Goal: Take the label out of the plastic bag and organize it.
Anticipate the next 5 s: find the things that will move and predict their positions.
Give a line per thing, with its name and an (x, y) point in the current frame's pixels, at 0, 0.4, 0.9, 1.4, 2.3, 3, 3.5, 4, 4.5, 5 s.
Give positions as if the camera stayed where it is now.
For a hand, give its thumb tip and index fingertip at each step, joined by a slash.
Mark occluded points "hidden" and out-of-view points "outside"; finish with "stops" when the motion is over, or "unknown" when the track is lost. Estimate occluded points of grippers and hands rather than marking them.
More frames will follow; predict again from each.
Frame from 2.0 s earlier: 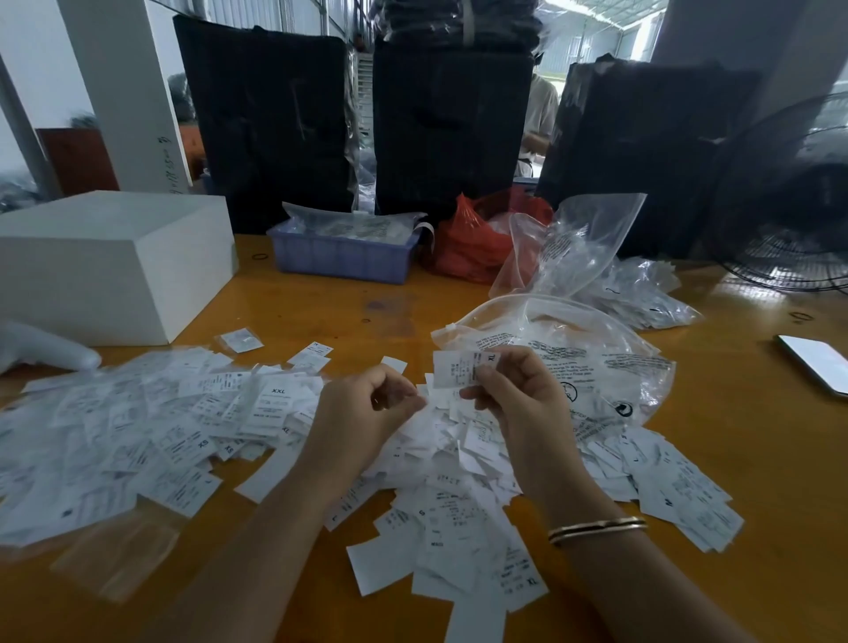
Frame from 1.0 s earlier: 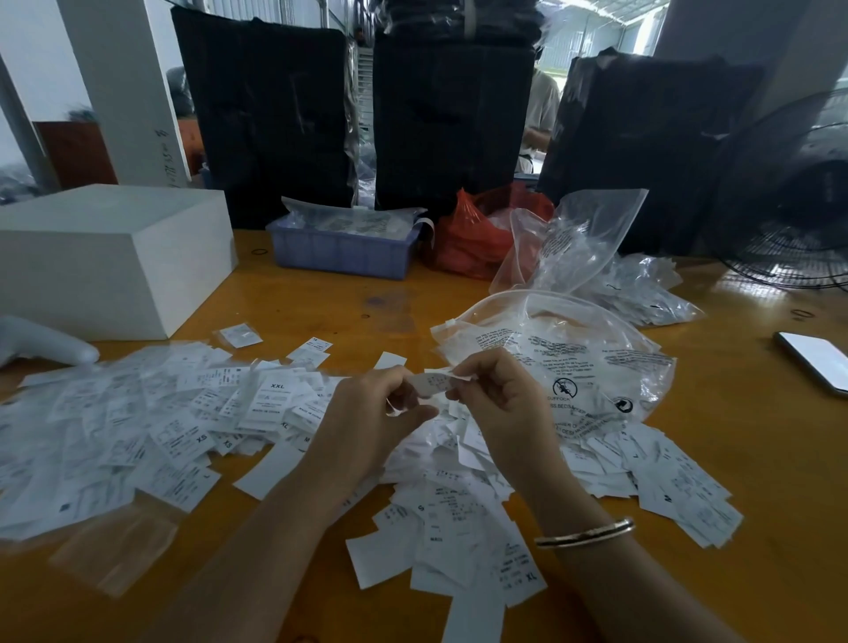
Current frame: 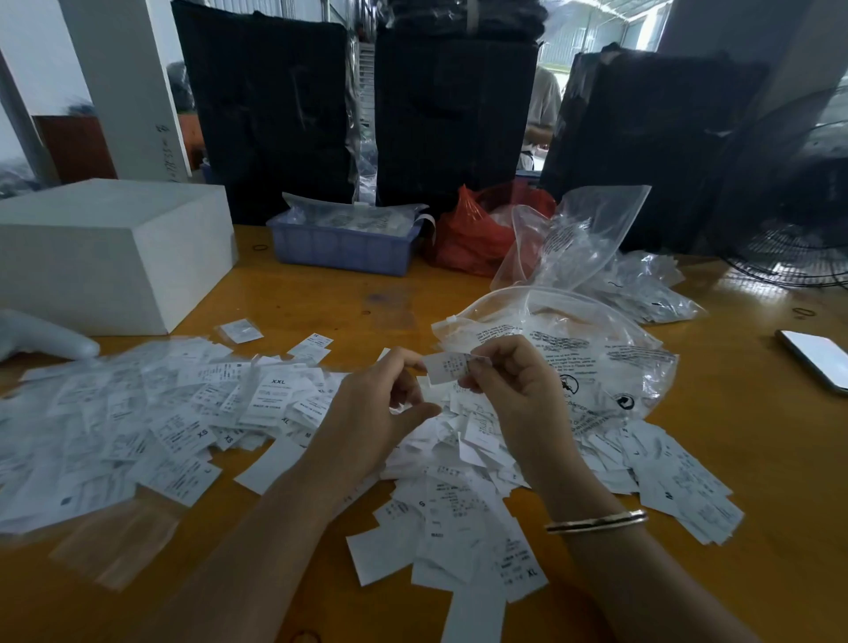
white printed label: (450, 366) (432, 372) (441, 384) (501, 359) (459, 371) (448, 385) (438, 384) (402, 382) (363, 387) (325, 391)
small clear plastic bag: (424, 390) (423, 391) (423, 388) (429, 386) (426, 392) (424, 389) (434, 387) (402, 382) (363, 387) (325, 391)
left hand: (443, 406)/(430, 370) (445, 406)/(432, 363) (445, 400)/(433, 366) (435, 380)/(441, 375) (437, 393)/(442, 376) (437, 395)/(440, 380) (447, 391)/(438, 370) (423, 377)/(416, 357) (284, 375)/(282, 345) (357, 361)/(361, 348)
right hand: (470, 364)/(469, 362) (454, 370)/(454, 366) (461, 376)/(458, 371) (498, 351)/(505, 346) (476, 362)/(468, 357) (472, 374)/(452, 367) (448, 381)/(450, 363) (462, 359)/(439, 362) (552, 356)/(548, 365) (544, 314)/(547, 328)

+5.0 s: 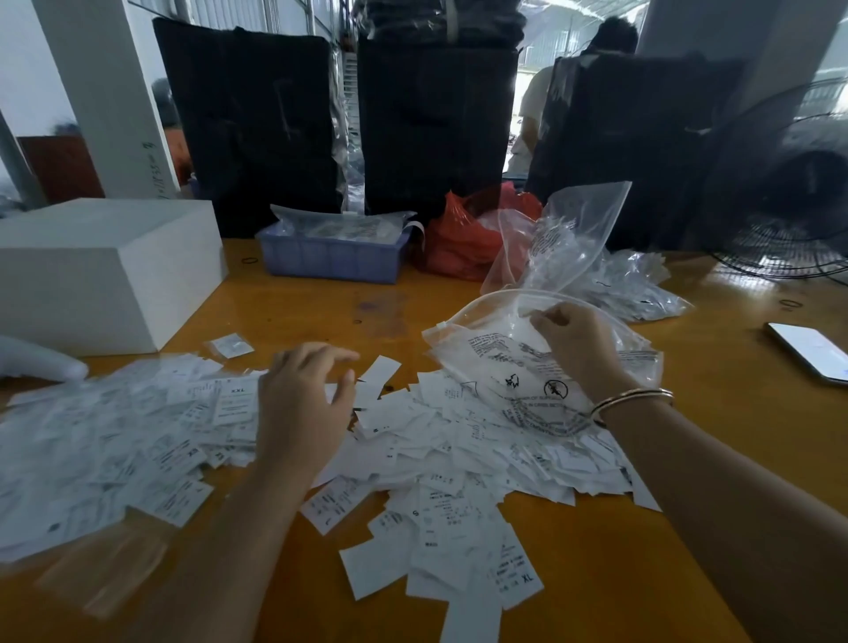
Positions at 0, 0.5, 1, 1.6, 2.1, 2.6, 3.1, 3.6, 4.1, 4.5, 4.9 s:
white printed label: (317, 404) (278, 411) stops
small clear plastic bag: (317, 404) (278, 411) stops
small clear plastic bag: (533, 325) (416, 394) (387, 381) (395, 371) (338, 360) (384, 381) (401, 392) (416, 393) stops
white printed label: hidden hidden hidden hidden hidden (443, 381) (426, 391) (464, 367) (452, 376) (448, 380) (440, 389)
left hand: (347, 372)/(351, 359) (411, 380)/(410, 381) (357, 365)/(363, 363) (378, 373)/(380, 368) (337, 343)/(338, 349) (399, 381)/(388, 378) (414, 398)/(404, 381) (432, 401)/(422, 380) (432, 400)/(425, 379) (427, 396)/(422, 378) (418, 385)/(418, 381)
right hand: (532, 317)/(536, 330) (425, 377)/(422, 382) (422, 373)/(411, 380) (430, 366)/(420, 353) (390, 410)/(381, 411) (440, 380)/(435, 367) (435, 383)/(418, 371) (456, 373)/(477, 360) (446, 382)/(463, 370) (444, 385)/(455, 372) (442, 385)/(445, 363)

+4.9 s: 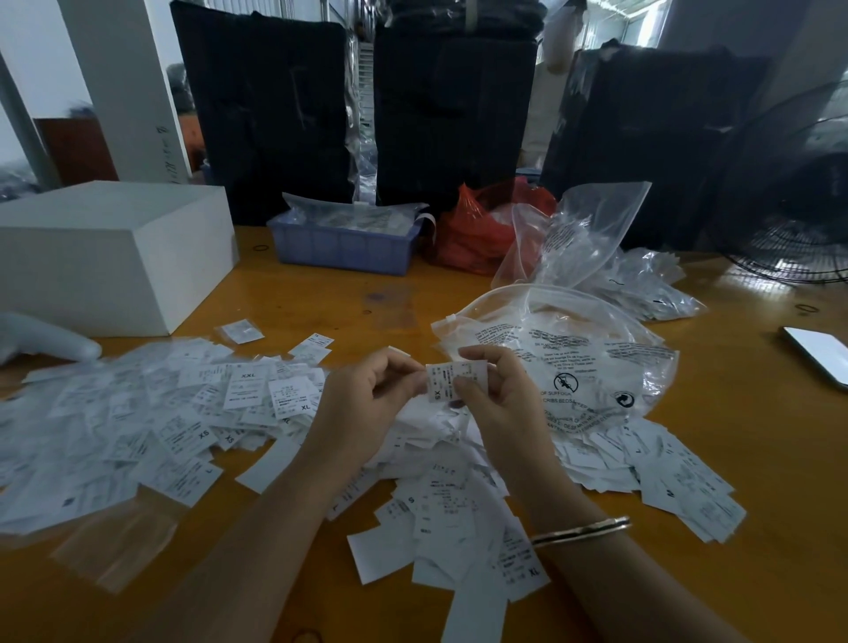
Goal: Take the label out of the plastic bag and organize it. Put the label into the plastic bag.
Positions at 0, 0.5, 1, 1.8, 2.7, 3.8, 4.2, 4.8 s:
small clear plastic bag: (424, 381) (428, 384) (416, 392) (295, 371) (295, 381) stops
white printed label: (454, 379) (444, 384) (416, 392) (295, 371) (295, 381) stops
small clear plastic bag: hidden hidden hidden hidden (464, 342) (367, 355) (415, 370) (433, 389)
white printed label: hidden hidden hidden hidden hidden (444, 397) (472, 360) (478, 354)
left hand: (428, 375)/(429, 372) (437, 382)/(433, 368) (424, 370)/(421, 363) (291, 377)/(285, 344) (416, 357)/(424, 358) (375, 347)/(373, 347) (420, 378)/(419, 361) (435, 394)/(444, 379)
right hand: (452, 377)/(457, 355) (433, 391)/(432, 354) (418, 404)/(409, 399) (555, 355)/(560, 364) (447, 361)/(461, 320) (455, 404)/(423, 391) (472, 365)/(478, 330) (469, 360)/(477, 345)

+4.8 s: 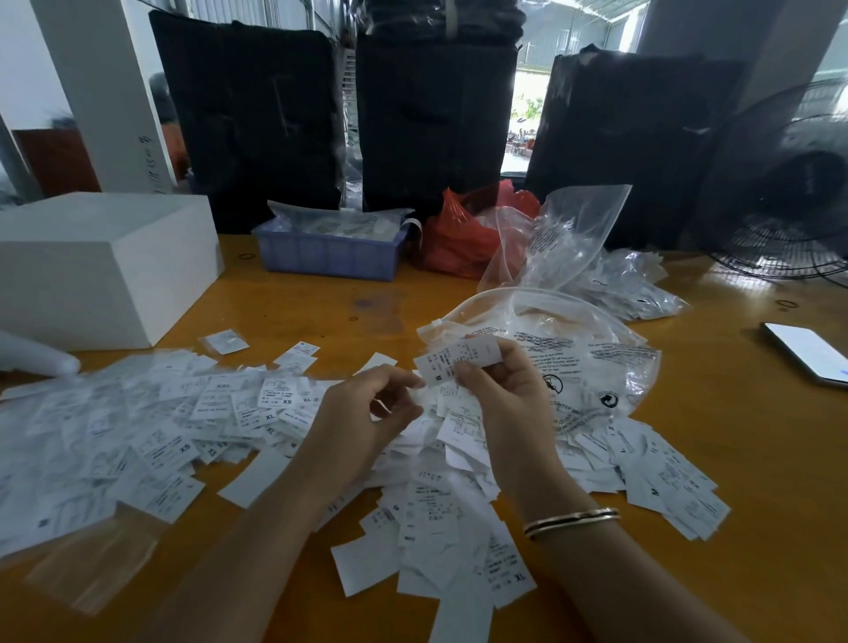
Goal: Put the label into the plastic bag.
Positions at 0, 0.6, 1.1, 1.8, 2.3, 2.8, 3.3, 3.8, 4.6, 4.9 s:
small clear plastic bag: (413, 396) (416, 402) (373, 393) (296, 370) (263, 407) stops
white printed label: (457, 359) (429, 389) (373, 393) (296, 370) (263, 407) stops
small clear plastic bag: hidden hidden hidden hidden (507, 319) (412, 385) (323, 360) (336, 347) (393, 379) (408, 405)
left hand: (420, 400)/(427, 385) (417, 385)/(423, 386) (370, 358)/(377, 355) (303, 371)/(307, 354) (390, 377)/(404, 372) (414, 372)/(398, 387) (310, 346)/(316, 339) (332, 340)/(334, 349) (400, 388)/(390, 351) (431, 427)/(426, 373)
right hand: (452, 365)/(459, 350) (434, 382)/(434, 343) (429, 377)/(414, 366) (547, 353)/(540, 363) (512, 300)/(519, 302) (435, 370)/(443, 370) (407, 388)/(389, 392) (373, 416)/(373, 422) (456, 383)/(435, 363) (424, 396)/(419, 407)

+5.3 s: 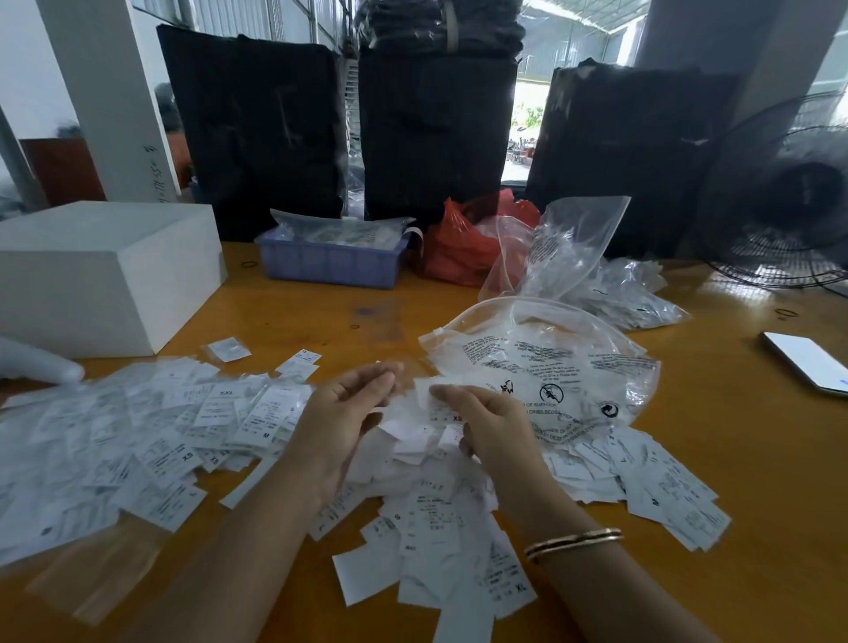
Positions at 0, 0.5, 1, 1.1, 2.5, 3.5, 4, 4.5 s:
small clear plastic bag: (394, 381) (406, 403) (410, 403) (408, 403) (281, 382) hidden hidden (273, 419)
white printed label: (439, 396) (463, 363) (454, 376) (455, 374) (281, 382) hidden hidden (273, 419)
small clear plastic bag: hidden hidden hidden hidden hidden (363, 381) (379, 377) (400, 400)
white printed label: hidden hidden hidden hidden hidden hidden (447, 395) (427, 381)
left hand: (396, 377)/(404, 369) (426, 409)/(420, 400) (429, 408)/(422, 396) (428, 405)/(420, 396) (290, 373)/(281, 347) (355, 360)/(355, 369) (391, 376)/(380, 354) (429, 416)/(417, 353)
right hand: (440, 390)/(425, 391) (458, 370)/(469, 390) (440, 385)/(437, 380) (440, 384)/(436, 376) (462, 405)/(453, 364) (424, 411)/(409, 377) (448, 390)/(441, 379) (429, 388)/(429, 379)

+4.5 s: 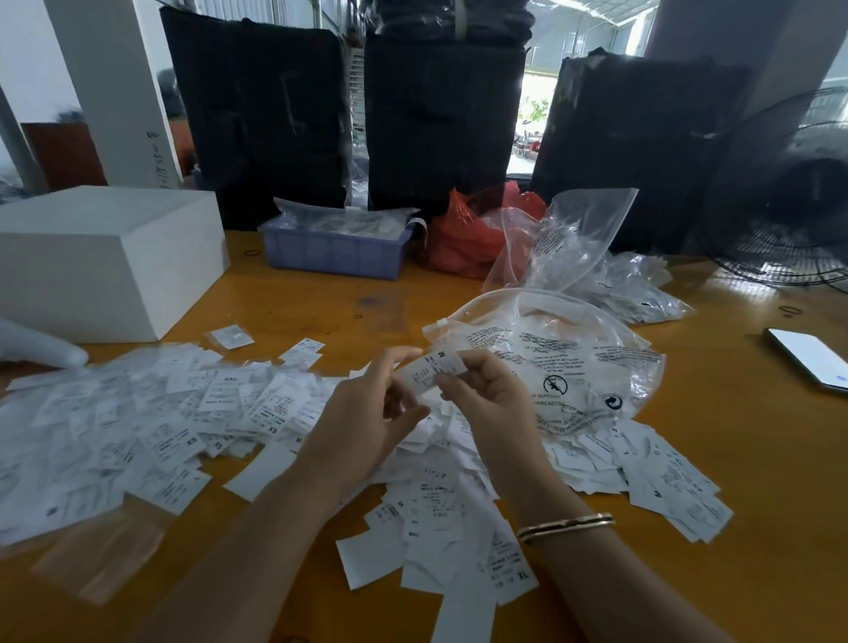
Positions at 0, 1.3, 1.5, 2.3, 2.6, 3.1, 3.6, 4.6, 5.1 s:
small clear plastic bag: (404, 388) (411, 380) (420, 383) (420, 387) (428, 398) (396, 412) (272, 366) (274, 401) (274, 401)
white printed label: (432, 370) (487, 356) (460, 377) (442, 386) (434, 401) (396, 412) (272, 366) (274, 401) (274, 401)
small clear plastic bag: hidden hidden hidden hidden hidden hidden hidden (484, 332) (426, 381)
left hand: (433, 406)/(422, 342) (423, 394)/(421, 362) (425, 403)/(429, 367) (426, 399)/(429, 368) (433, 401)/(436, 372) (416, 385)/(414, 354) (276, 370)/(273, 340) (403, 369)/(415, 366) (430, 381)/(424, 393)
right hand: (433, 377)/(434, 367) (481, 365)/(484, 348) (469, 371)/(463, 350) (452, 376)/(446, 370) (443, 393)/(426, 378) (428, 401)/(411, 398) (553, 363)/(558, 368) (496, 317)/(506, 308) (428, 390)/(424, 366)

